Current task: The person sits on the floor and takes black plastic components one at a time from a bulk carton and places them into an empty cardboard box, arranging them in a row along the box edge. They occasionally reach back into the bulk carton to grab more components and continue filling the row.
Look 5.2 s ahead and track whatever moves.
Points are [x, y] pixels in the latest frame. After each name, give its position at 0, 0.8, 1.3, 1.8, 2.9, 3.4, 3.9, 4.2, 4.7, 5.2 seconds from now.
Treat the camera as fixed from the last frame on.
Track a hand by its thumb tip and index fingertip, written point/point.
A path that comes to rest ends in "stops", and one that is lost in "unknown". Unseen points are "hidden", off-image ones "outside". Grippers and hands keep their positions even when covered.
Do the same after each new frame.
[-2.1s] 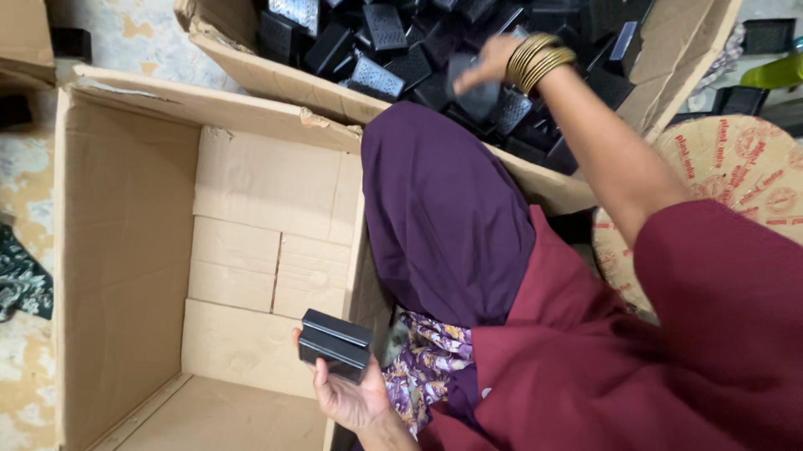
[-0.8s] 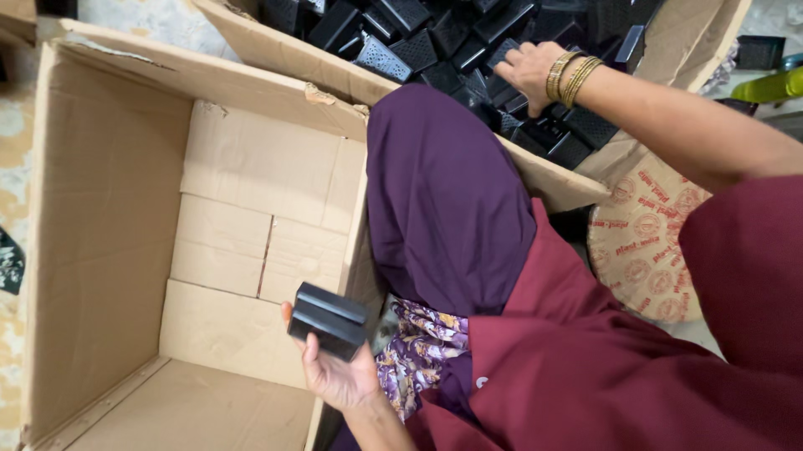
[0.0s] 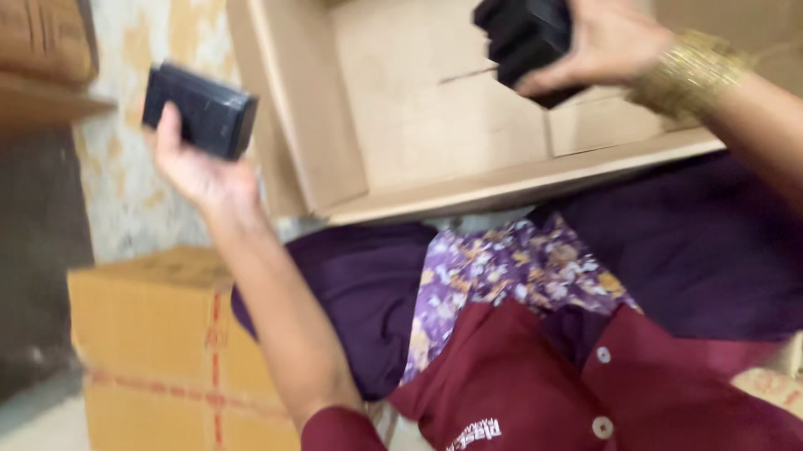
pair of black perforated plastic cases: [201, 111] [252, 111] [316, 96] [372, 184] [341, 207] [342, 205] stops
pair of black perforated plastic cases: [529, 44] [390, 184] [376, 186] stops
left hand: [164, 107]/[144, 85] [231, 91]/[219, 80] [331, 72]/[315, 53] [306, 77]/[294, 61] [319, 216]/[340, 180] [320, 213]/[343, 178] [324, 214]/[345, 178] [324, 212]/[334, 175] [321, 207]/[328, 177] [325, 205]/[340, 169]
right hand: [525, 96]/[519, 17] [377, 184]/[394, 187] [366, 112]/[360, 83] [377, 201]/[396, 194] [366, 188]/[347, 184] [370, 182]/[353, 182] [366, 187]/[339, 187] [364, 186]/[340, 186] [349, 190]/[341, 180] [361, 185]/[358, 182]

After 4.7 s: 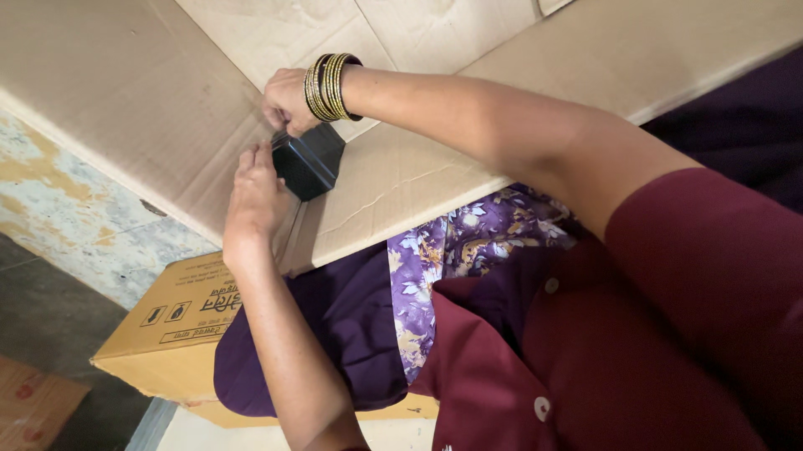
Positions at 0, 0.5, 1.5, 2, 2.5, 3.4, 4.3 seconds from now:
pair of black perforated plastic cases: hidden hidden hidden hidden hidden [707, 142] [327, 126]
left hand: [277, 181]/[263, 139] [279, 179]/[271, 125] [253, 78]/[234, 50] [389, 90]/[401, 48] [665, 86]/[709, 40] [751, 164]/[725, 8] [285, 135]/[300, 85]
right hand: [297, 134]/[281, 125] [307, 116]/[302, 112] [695, 52]/[703, 2] outside outside outside outside

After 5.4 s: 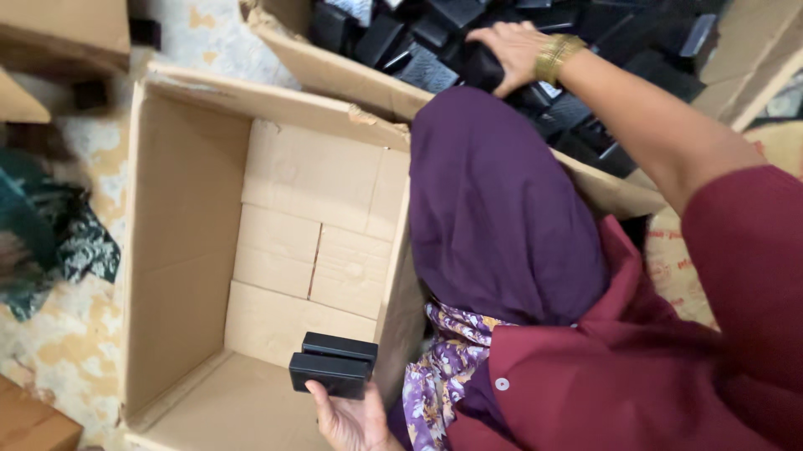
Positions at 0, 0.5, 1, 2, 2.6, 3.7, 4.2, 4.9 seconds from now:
pair of black perforated plastic cases: [334, 365] outside outside [254, 403] [336, 334] [339, 368] stops
pair of black perforated plastic cases: [482, 65] hidden hidden [376, 333] [346, 351] stops
left hand: [308, 387]/[308, 357] outside outside [234, 410]/[224, 399] [310, 347]/[283, 350] [339, 381]/[318, 359] [333, 386]/[314, 371] [335, 389]/[328, 372]
right hand: [499, 100]/[475, 39] [519, 42]/[494, 4] [397, 127]/[363, 74] [390, 341]/[399, 318] [347, 342]/[338, 314] [453, 41]/[444, 32] [568, 55]/[563, 7] [331, 358]/[318, 342]

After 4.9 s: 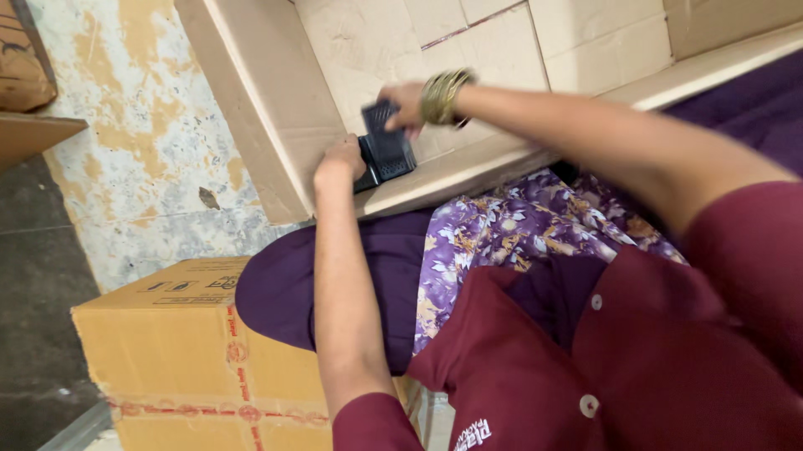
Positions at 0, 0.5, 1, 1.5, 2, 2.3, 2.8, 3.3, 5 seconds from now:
black perforated plastic case: [384, 128] [398, 145] stops
black perforated plastic case: hidden hidden hidden outside [592, 104] [618, 98] [744, 108] [665, 126] [266, 47]
pair of black perforated plastic cases: hidden hidden hidden hidden hidden outside outside [669, 169] [233, 85]
left hand: [352, 159]/[353, 140] [347, 146]/[349, 116] [404, 123]/[412, 88] [784, 139]/[773, 36] [598, 73]/[584, 59] [617, 97]/[596, 45] [736, 99]/[727, 69] [690, 140]/[652, 89] [176, 51]/[211, 39]
right hand: [393, 131]/[388, 106] [431, 128]/[431, 73] outside outside outside outside outside [721, 202]/outside unknown

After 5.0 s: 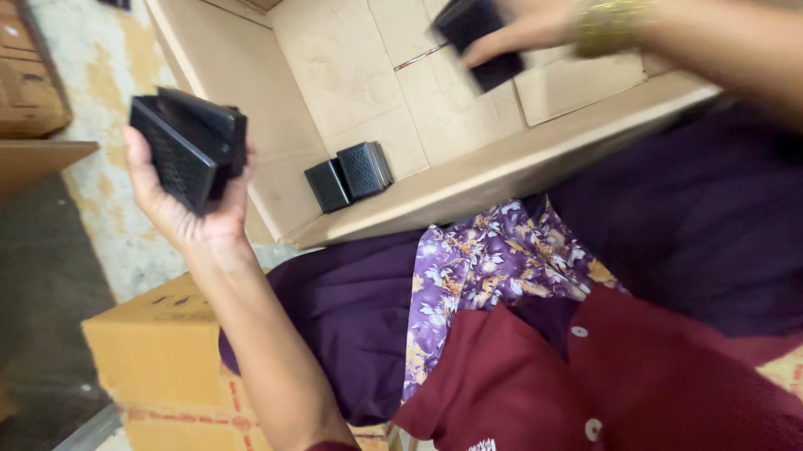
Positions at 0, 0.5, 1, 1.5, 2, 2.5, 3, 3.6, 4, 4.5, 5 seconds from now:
black perforated plastic case: [207, 115] [268, 106] [270, 107] [277, 114] [303, 145] [366, 147] [435, 111] [441, 145] [440, 157] [450, 157] [450, 157]
pair of black perforated plastic cases: [179, 150] [238, 132] [243, 134] [317, 135] [393, 177] [402, 178] stops
pair of black perforated plastic cases: hidden [401, 156] [401, 167] [415, 171] stops
left hand: [114, 134]/[154, 112] [223, 116]/[185, 108] [238, 114]/[195, 100] [283, 114]/[255, 90] [292, 128]/[267, 98] [353, 123]/[340, 98] [380, 170]/[366, 160] [383, 169]/[370, 161] [381, 159]/[371, 144] [383, 163]/[380, 161] [378, 148]/[376, 150]

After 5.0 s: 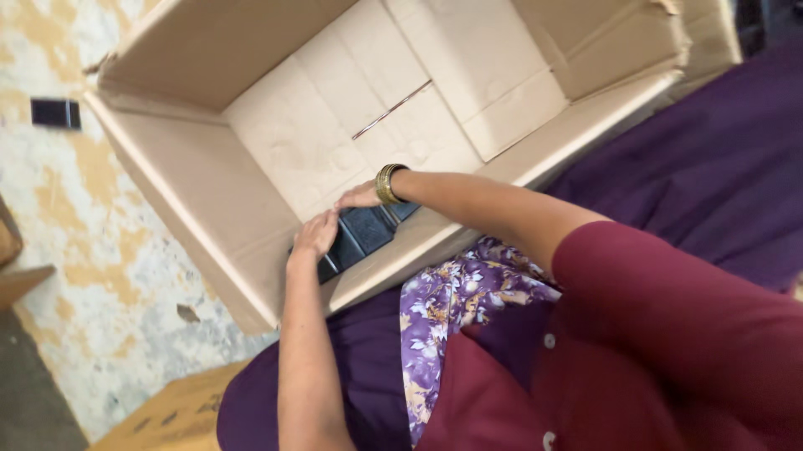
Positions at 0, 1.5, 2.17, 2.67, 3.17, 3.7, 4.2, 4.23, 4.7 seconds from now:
pair of black perforated plastic cases: hidden hidden [508, 190] [492, 192] [479, 194] [455, 192] [430, 195] [413, 195] [226, 225]
pair of black perforated plastic cases: hidden hidden hidden hidden [731, 113] [712, 108] [729, 118] [744, 112] hidden
left hand: [335, 206]/[333, 209] [722, 193]/[701, 135] [494, 181]/[492, 158] [474, 183]/[478, 160] [461, 183]/[466, 160] [433, 186]/[440, 163] [402, 187]/[409, 161] [385, 189]/[391, 161] [181, 230]/[190, 202]

